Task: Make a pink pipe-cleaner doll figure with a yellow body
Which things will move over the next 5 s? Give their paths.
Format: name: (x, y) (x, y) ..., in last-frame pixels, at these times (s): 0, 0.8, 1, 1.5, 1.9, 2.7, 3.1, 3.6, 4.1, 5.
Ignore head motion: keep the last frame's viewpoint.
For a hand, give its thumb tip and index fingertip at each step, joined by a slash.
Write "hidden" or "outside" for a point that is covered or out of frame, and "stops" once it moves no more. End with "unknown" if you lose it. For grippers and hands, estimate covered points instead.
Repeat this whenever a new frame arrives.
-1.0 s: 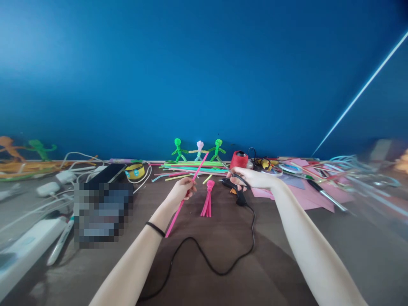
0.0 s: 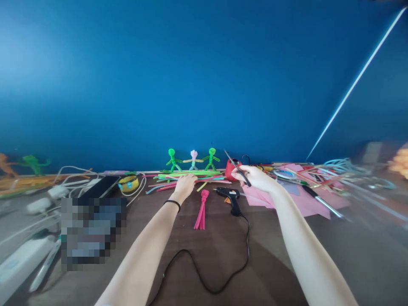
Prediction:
pale pink pipe-cleaner figure: (194, 159) (194, 159) (194, 159) (194, 159) (194, 159) (194, 159) (191, 166) (196, 177) (179, 146) (196, 167)
left hand: (194, 182)/(198, 184) (193, 175)/(194, 178) (192, 176)/(194, 176) (200, 177)/(199, 182) (195, 160)/(194, 167) (189, 176)/(190, 179) (191, 167)/(186, 169) (192, 174)/(197, 169) (176, 152)/(177, 146) (197, 183)/(197, 188)

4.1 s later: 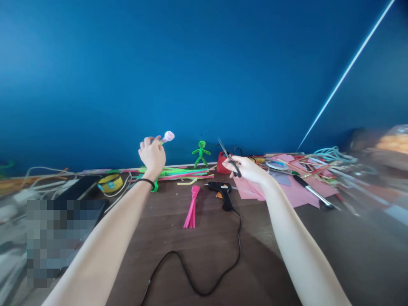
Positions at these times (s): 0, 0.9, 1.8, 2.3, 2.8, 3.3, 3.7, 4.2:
black-handled scissors: (230, 159) (230, 159) (227, 160) (224, 160) (227, 157) (220, 157) (194, 159) (199, 158)
bunch of colored pipe cleaners: (178, 173) (177, 175) (176, 172) (176, 169) (177, 168) (175, 169) (173, 168) (170, 171)
pale pink pipe-cleaner figure: (163, 140) (180, 166) stops
green pipe-cleaner figure: (201, 153) (201, 153) (201, 153) (201, 153) (201, 153) (201, 153) (190, 158) (194, 155)
long yellow pipe cleaner: hidden hidden hidden hidden hidden hidden (185, 153) (161, 134)
left hand: (160, 147)/(162, 141) (186, 180)/(186, 186) (181, 164)/(183, 169) (183, 156)/(184, 160) (185, 147)/(185, 148) (179, 162)/(182, 160) (182, 151)/(184, 152) (129, 139)/(130, 137)
right hand: (222, 166)/(223, 165) (222, 166)/(223, 166) (220, 168)/(222, 167) (217, 170)/(220, 167) (219, 164)/(222, 165) (210, 162)/(212, 161) (195, 166)/(194, 161) (199, 164)/(199, 160)

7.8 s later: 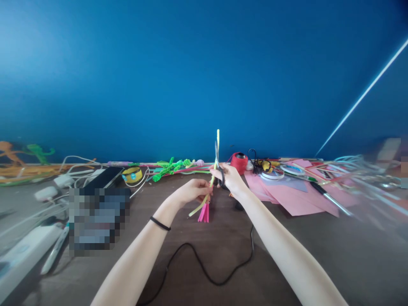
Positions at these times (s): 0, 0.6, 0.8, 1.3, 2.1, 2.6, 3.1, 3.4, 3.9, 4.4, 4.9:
black-handled scissors: (218, 166) (227, 163) (221, 164) (223, 168) (213, 180) (210, 179) (209, 180) (207, 180) stops
long yellow pipe cleaner: (214, 174) (214, 183) (209, 187) (189, 171) (194, 172) (194, 173) (192, 173) (186, 177) (178, 189) (176, 196) (166, 195)
left hand: (216, 190)/(210, 193) (190, 181)/(194, 178) (209, 177)/(210, 184) (188, 174)/(192, 174) (194, 173)/(197, 177) (195, 174)/(197, 178) (195, 174)/(197, 180) (198, 173)/(197, 180) (198, 175)/(199, 181) (198, 177)/(200, 181) (192, 178)/(193, 183)
right hand: (211, 170)/(210, 169) (217, 166)/(219, 166) (212, 169)/(212, 168) (214, 174)/(215, 174) (203, 186)/(208, 186) (202, 186)/(206, 186) (203, 187)/(208, 187) (204, 188)/(207, 188) (203, 191)/(206, 191) (206, 192)/(207, 192) (203, 189)/(204, 192)

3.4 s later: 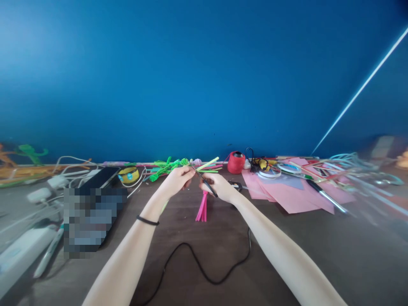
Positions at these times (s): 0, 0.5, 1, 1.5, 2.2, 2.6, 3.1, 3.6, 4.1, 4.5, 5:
black-handled scissors: (204, 179) (202, 181) (203, 182) (202, 179) (222, 162) (239, 175) (247, 181) (245, 180) (243, 179) (244, 182) (244, 183)
long yellow pipe cleaner: (182, 177) (174, 189) (172, 196) (163, 195) (149, 194) stops
short yellow pipe-cleaner piece: hidden hidden hidden (197, 183) (199, 194) (198, 187) (197, 183) (197, 183) (196, 180) (197, 181) (198, 186)
left hand: (195, 173)/(194, 179) (194, 175)/(196, 180) (195, 176)/(197, 181) (189, 178)/(190, 183) (195, 193)/(196, 192) (194, 188)/(195, 191) (191, 185)/(193, 188) (191, 185)/(194, 187) (192, 182)/(193, 185) (192, 183)/(194, 185) (198, 188)/(198, 189)
right hand: (201, 187)/(204, 188) (200, 190)/(203, 191) (203, 192)/(204, 191) (200, 188)/(201, 191) (215, 169)/(215, 167) (236, 182)/(240, 180) (245, 186)/(244, 180) (243, 184)/(243, 180) (242, 183)/(243, 181) (249, 185)/(241, 179) (236, 171)/(229, 169)

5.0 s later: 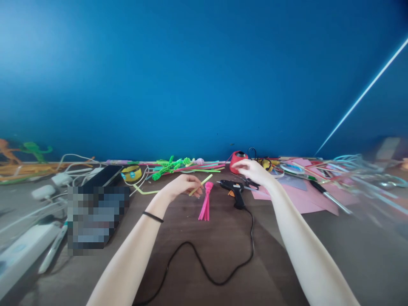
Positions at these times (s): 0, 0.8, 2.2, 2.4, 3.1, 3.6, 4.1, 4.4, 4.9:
short yellow pipe-cleaner piece: (201, 184) (196, 187) (197, 184) (198, 185) (199, 184) (192, 186) (199, 189) (198, 194) (188, 204)
left hand: (201, 186)/(201, 188) (202, 183)/(203, 188) (204, 179)/(201, 184) (204, 179)/(202, 183) (205, 177)/(202, 182) (197, 184)/(193, 190) (202, 190)/(202, 193) (198, 193)/(196, 196) (200, 190)/(195, 194)
right hand: (239, 171)/(232, 168) (207, 183)/(203, 184) (207, 180)/(204, 182) (207, 180)/(206, 183) (208, 177)/(207, 180) (210, 174)/(208, 179) (203, 194)/(203, 196) (209, 189)/(212, 195) (232, 193)/(241, 194)

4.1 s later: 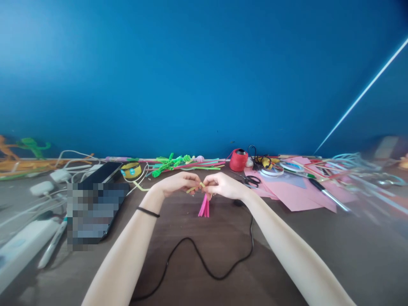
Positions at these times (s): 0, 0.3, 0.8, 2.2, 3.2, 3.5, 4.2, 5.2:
short yellow pipe-cleaner piece: (200, 184) (198, 189) (189, 198) stops
hot pink pipe-cleaner doll: (205, 203) (205, 203) (205, 203) (192, 164) (199, 165) stops
black hot glue gun: (237, 198) (237, 198) (234, 187) (223, 161) stops
left hand: (202, 186)/(202, 189) (198, 189)/(197, 193) (200, 187)/(194, 190) (195, 161)/(196, 165) (204, 164)/(203, 167) stops
right hand: (203, 191)/(203, 193) (209, 186)/(212, 192) (232, 190)/(240, 191) (221, 165)/(217, 164) (219, 163)/(220, 168) (218, 163)/(220, 168) (219, 163)/(222, 166) (217, 163)/(218, 163)

